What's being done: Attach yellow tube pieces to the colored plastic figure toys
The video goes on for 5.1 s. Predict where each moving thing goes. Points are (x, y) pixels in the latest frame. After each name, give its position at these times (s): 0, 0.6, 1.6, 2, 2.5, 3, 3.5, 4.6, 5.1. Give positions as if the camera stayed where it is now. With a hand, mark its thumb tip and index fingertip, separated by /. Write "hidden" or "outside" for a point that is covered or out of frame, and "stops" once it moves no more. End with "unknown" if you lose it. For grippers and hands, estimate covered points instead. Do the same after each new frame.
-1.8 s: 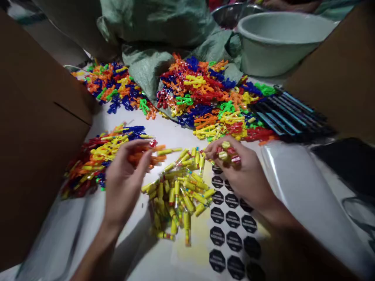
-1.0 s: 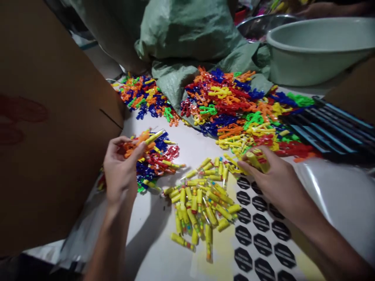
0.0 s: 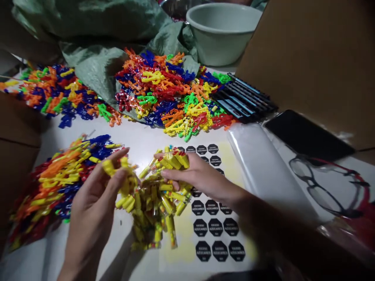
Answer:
bunch of yellow tubes: (175, 161) (175, 164) (184, 152) (172, 168) (169, 176) (176, 170) (177, 160) (185, 147) (186, 147)
yellow plastic figure: (155, 171) (146, 186) (59, 168) hidden hidden hidden hidden hidden hidden
yellow plastic figure: hidden hidden hidden (147, 186) (150, 183) (153, 181) (156, 178) (157, 161) (155, 160)
right hand: (155, 174)/(159, 165) (153, 186)/(156, 171) (181, 157)/(185, 156) (156, 178)/(172, 182) (152, 185)/(168, 190) (156, 182)/(162, 182) (160, 156)/(164, 167) (163, 157)/(163, 152) (162, 159)/(163, 156)

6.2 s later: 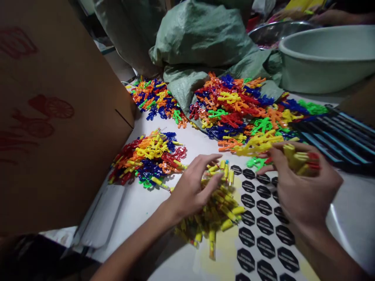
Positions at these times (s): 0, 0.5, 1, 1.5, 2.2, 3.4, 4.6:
bunch of yellow tubes: (301, 161) (260, 175) (261, 177) (256, 163) (310, 186) (255, 174) (261, 168)
yellow plastic figure: (258, 144) (223, 169) (224, 172) (169, 142) hidden hidden hidden
green plastic figure: (257, 163) (257, 163) (257, 163) (254, 168) (244, 180) (217, 175) (158, 153)
red plastic figure: hidden (279, 153) (279, 153) (250, 150) (218, 146) hidden hidden
left hand: (224, 179)/(226, 159) (219, 170)/(219, 159) (221, 175)/(226, 171) (162, 139)/(169, 130) (221, 179)/(229, 153) (211, 177)/(208, 180) (158, 153)/(153, 157)
right hand: (268, 153)/(271, 148) (232, 173)/(226, 162) (232, 177)/(225, 165) (269, 173)/(246, 159) (259, 182)/(257, 175) (239, 176)/(237, 170) (238, 166)/(238, 167)

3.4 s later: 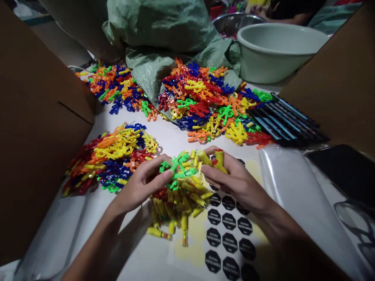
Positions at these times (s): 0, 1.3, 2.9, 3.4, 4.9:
bunch of yellow tubes: (214, 162) (221, 155) (209, 157) (210, 150) hidden
green plastic figure: (178, 169) (118, 153) (143, 173) (125, 164) (125, 164)
orange plastic figure: (198, 137) (198, 137) (198, 137) (198, 137) (185, 173)
left hand: (174, 172)/(174, 175) (116, 154)/(114, 159) (143, 159)/(134, 167) (135, 150)/(130, 145) (182, 171)/(183, 164)
right hand: (200, 167)/(200, 160) (202, 156)/(203, 156) (199, 158)/(194, 151) (214, 153)/(199, 143) (194, 171)/(191, 165)

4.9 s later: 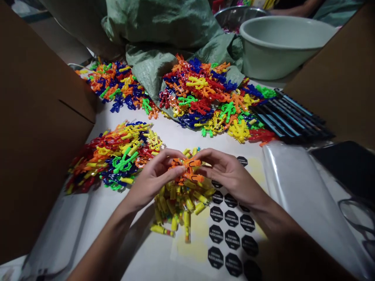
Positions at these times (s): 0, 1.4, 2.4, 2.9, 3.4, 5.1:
orange plastic figure: (187, 170) (130, 145) stops
bunch of yellow tubes: hidden hidden (206, 177) (186, 247) hidden (178, 243)
left hand: (185, 168)/(186, 162) (91, 139)/(98, 130) unknown
right hand: (197, 168)/(194, 163) (194, 177)/(191, 169) (198, 170)/(206, 172) (186, 239)/(183, 230) unknown

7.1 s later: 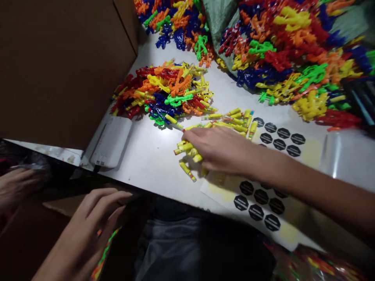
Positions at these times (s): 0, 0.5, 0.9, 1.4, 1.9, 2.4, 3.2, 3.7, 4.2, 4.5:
bunch of yellow tubes: (190, 151) (191, 170) (197, 171) (286, 112) (329, 106) (278, 138) (338, 110) (330, 108) (326, 112) (335, 112)
blue plastic figure: hidden hidden hidden hidden hidden hidden (246, 67) (278, 77) (279, 98) (284, 100)
right hand: (203, 148)/(191, 146) (203, 171)/(189, 163) (206, 168)/(196, 169) (254, 123)/(244, 121) (308, 104)/(289, 116) (268, 147)/(275, 121) (326, 109)/(305, 112) (317, 102)/(296, 105) (306, 108)/(294, 95) (313, 107)/(299, 100)

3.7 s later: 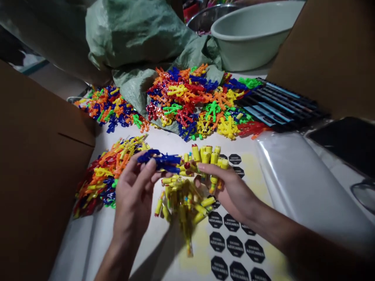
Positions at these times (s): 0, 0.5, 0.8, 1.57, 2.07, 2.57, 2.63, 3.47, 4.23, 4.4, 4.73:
bunch of yellow tubes: (209, 161) (210, 163) (213, 163) (207, 163) (216, 159) (209, 167) (208, 169) (208, 170) (204, 169) stops
blue plastic figure: (161, 161) (175, 168) (178, 169) hidden hidden hidden hidden hidden hidden hidden hidden
blue plastic figure: (187, 131) (187, 131) (187, 131) (187, 131) (181, 127) (160, 163) (162, 165) (148, 173) (110, 171) hidden hidden
left hand: (156, 157)/(150, 151) (169, 164)/(166, 163) (172, 164)/(169, 162) (105, 138)/(101, 124) (181, 135)/(185, 126) (155, 166)/(142, 153) (156, 166)/(143, 153) (146, 175)/(131, 165) (118, 169)/(104, 161) unknown
right hand: (195, 164)/(191, 165) (194, 169)/(190, 154) (195, 168)/(192, 159) (193, 166)/(200, 171) (199, 161)/(203, 162) (190, 173)/(192, 168) (189, 175)/(191, 168) (188, 176)/(194, 167) (186, 175)/(194, 173) (185, 177)/(196, 184) (188, 173)/(196, 177)

